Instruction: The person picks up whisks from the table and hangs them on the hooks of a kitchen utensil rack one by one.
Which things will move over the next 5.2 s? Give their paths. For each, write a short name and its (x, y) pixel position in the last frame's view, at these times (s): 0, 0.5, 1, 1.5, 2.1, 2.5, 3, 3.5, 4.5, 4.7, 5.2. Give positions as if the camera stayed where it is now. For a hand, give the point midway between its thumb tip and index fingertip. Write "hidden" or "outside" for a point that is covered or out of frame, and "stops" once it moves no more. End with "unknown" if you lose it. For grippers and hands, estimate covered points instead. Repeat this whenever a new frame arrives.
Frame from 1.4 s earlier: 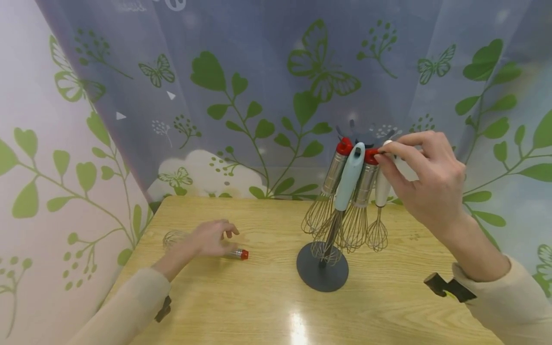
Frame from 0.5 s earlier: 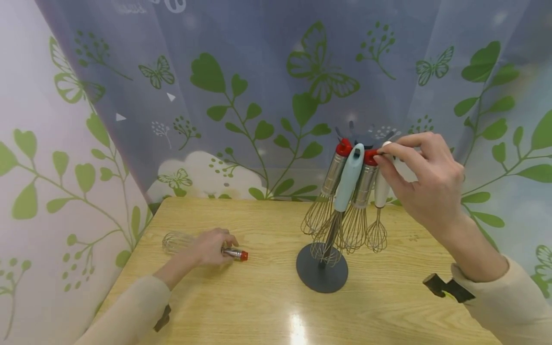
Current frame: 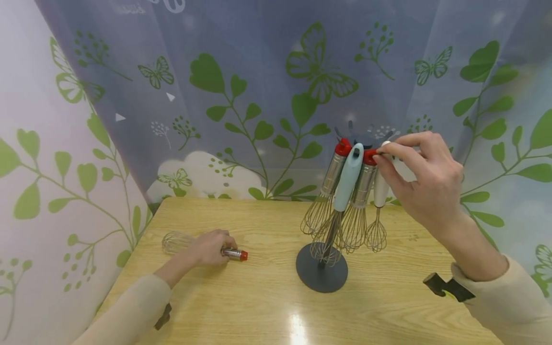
steel whisk with red cap: (211, 249) (212, 249) (212, 247) (215, 246) (221, 245) (225, 244) (233, 241) (241, 238) (258, 227) (262, 223) (273, 215)
left hand: (234, 251) (234, 251) (236, 248) (239, 243) (245, 240) (247, 238) (253, 236) (258, 231) (274, 216) (277, 213) (286, 201)

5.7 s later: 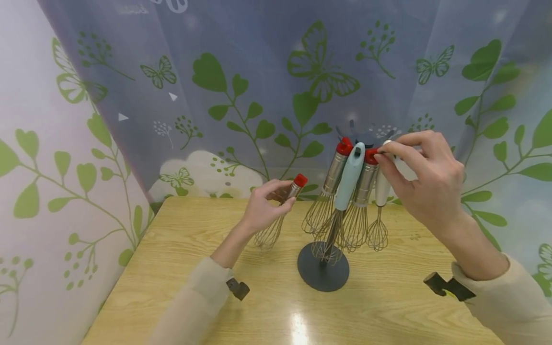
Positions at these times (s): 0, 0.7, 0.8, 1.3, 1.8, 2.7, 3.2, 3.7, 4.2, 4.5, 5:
steel whisk with red cap: (282, 206) (287, 198) (287, 196) (289, 194) (291, 186) (297, 176) (299, 171) stops
left hand: (294, 192) (299, 182) (299, 181) (302, 174) (304, 164) (312, 150) (315, 144) (317, 145) (319, 143) stops

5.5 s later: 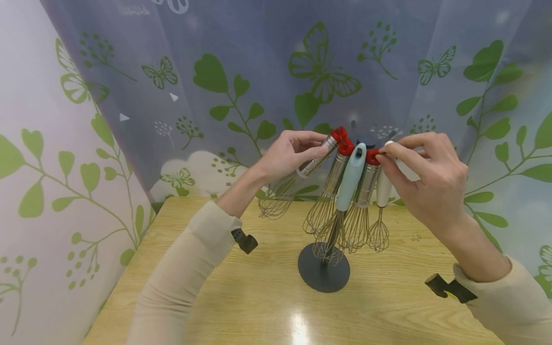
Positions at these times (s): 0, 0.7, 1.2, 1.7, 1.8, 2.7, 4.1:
steel whisk with red cap: (303, 172) (311, 173) (316, 173) (319, 174) (320, 174) (323, 175) (328, 177)
left hand: (325, 148) (327, 152) (327, 153) (329, 154) (329, 154) (331, 154) (333, 156)

